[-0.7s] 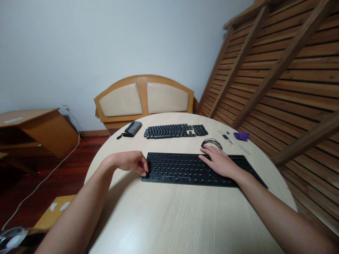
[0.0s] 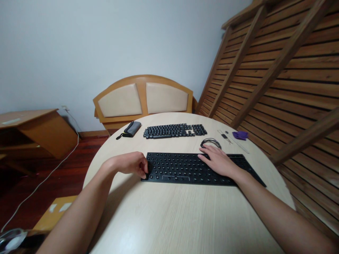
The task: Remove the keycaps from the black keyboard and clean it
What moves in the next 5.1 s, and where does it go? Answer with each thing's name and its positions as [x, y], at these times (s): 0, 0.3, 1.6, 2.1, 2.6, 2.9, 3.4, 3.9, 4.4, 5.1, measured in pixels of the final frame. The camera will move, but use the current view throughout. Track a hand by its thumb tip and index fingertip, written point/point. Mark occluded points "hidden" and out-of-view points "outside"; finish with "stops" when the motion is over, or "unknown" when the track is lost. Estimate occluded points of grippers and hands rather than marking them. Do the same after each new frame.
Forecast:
left hand: [143, 178]/[145, 177] [143, 178]/[146, 178] [145, 174]/[147, 174] [145, 174]/[147, 174] [145, 174]/[147, 173] [146, 174]/[146, 174] [146, 174]/[147, 174] [145, 174]/[146, 172] [148, 142]/[149, 136] [147, 143]/[149, 138]

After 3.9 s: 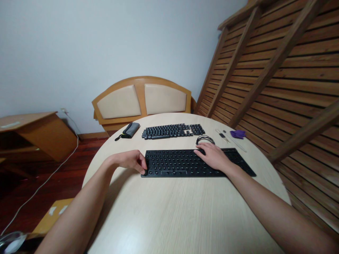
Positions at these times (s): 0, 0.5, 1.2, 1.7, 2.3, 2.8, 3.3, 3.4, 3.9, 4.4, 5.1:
small black keycap: [146, 138] [146, 138] [145, 140] [144, 144] [154, 152] [155, 154] [154, 163] [154, 164] [152, 169] [152, 170] [152, 171]
left hand: [144, 175]/[144, 172] [147, 142]/[148, 136] [145, 143]/[147, 139] [143, 144]/[146, 144] [155, 152]/[159, 152] [154, 157]/[160, 155] [153, 165]/[158, 164] [153, 166]/[158, 165] [150, 171]/[153, 169] [150, 173]/[153, 171] [149, 174]/[151, 172]

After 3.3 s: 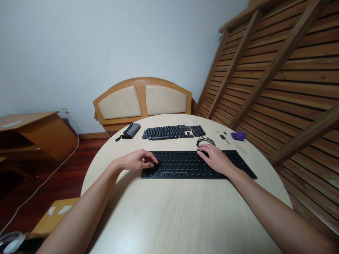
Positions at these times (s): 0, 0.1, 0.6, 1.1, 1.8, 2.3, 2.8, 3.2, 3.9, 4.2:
small black keycap: [155, 164] [154, 165] [152, 170] [153, 171] stops
left hand: [153, 166]/[158, 166] [154, 167]/[158, 166] [151, 172]/[153, 170] [151, 174]/[154, 172] [149, 175]/[152, 173] stops

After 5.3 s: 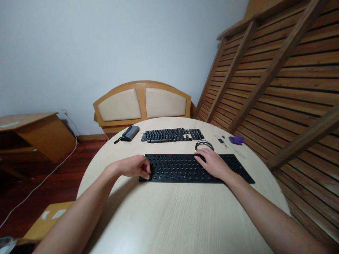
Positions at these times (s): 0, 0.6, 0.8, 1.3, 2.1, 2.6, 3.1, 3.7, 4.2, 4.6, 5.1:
small black keycap: [149, 142] [149, 142] [149, 142] [149, 142] [145, 146] [156, 161] [156, 173] [156, 175] stops
left hand: [149, 179]/[148, 177] [148, 180]/[148, 178] [149, 178]/[149, 175] [147, 148]/[148, 138] [145, 147]/[147, 145] [154, 163]/[157, 161] [154, 176]/[157, 173] [154, 178]/[157, 176] stops

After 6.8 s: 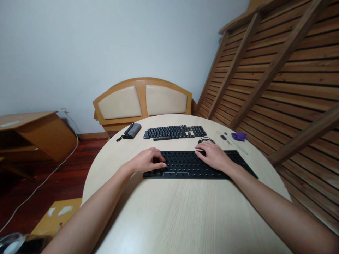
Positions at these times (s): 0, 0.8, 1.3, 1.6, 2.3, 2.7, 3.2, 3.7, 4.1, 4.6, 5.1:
black spacebar keycap: [163, 139] [160, 140] [168, 148] [177, 163] [177, 170] [176, 171] stops
left hand: [166, 166]/[164, 164] [168, 170]/[171, 156] [163, 153]/[164, 144] [173, 165]/[174, 161] [170, 170]/[172, 170] [170, 173]/[171, 170] [168, 173]/[171, 172] [165, 174]/[171, 171] stops
right hand: [197, 152]/[195, 149] [165, 142]/[162, 140] [175, 151]/[172, 148] [185, 165]/[182, 163] [186, 172]/[181, 169] [186, 175]/[180, 171] [186, 176]/[179, 171] [186, 176]/[179, 171] [186, 176]/[180, 172] stops

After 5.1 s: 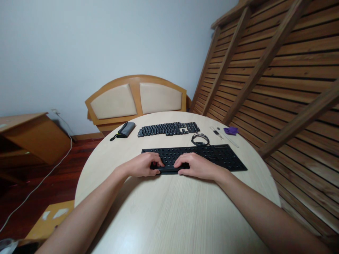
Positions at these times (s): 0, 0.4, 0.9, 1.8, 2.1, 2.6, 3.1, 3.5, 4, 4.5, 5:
small black keycap: [167, 135] [167, 135] [167, 135] [167, 135] [167, 135] [167, 135] [167, 135] [164, 136] [180, 150] [187, 163] [187, 164]
left hand: [159, 173]/[163, 170] [159, 173]/[163, 171] [160, 172]/[163, 171] [159, 172]/[163, 171] [160, 173]/[163, 171] [159, 173]/[163, 171] [171, 175]/[178, 169] [170, 172]/[177, 171] [174, 172]/[181, 170] [175, 171]/[181, 169] [168, 174]/[172, 172]
right hand: [179, 173]/[175, 170] [178, 172]/[176, 171] [178, 172]/[175, 171] [178, 172]/[175, 171] [178, 171]/[175, 172] [177, 168]/[177, 169] [169, 140]/[166, 135] [165, 138]/[163, 138] [181, 153]/[179, 151] [187, 166]/[183, 163] [188, 166]/[184, 163]

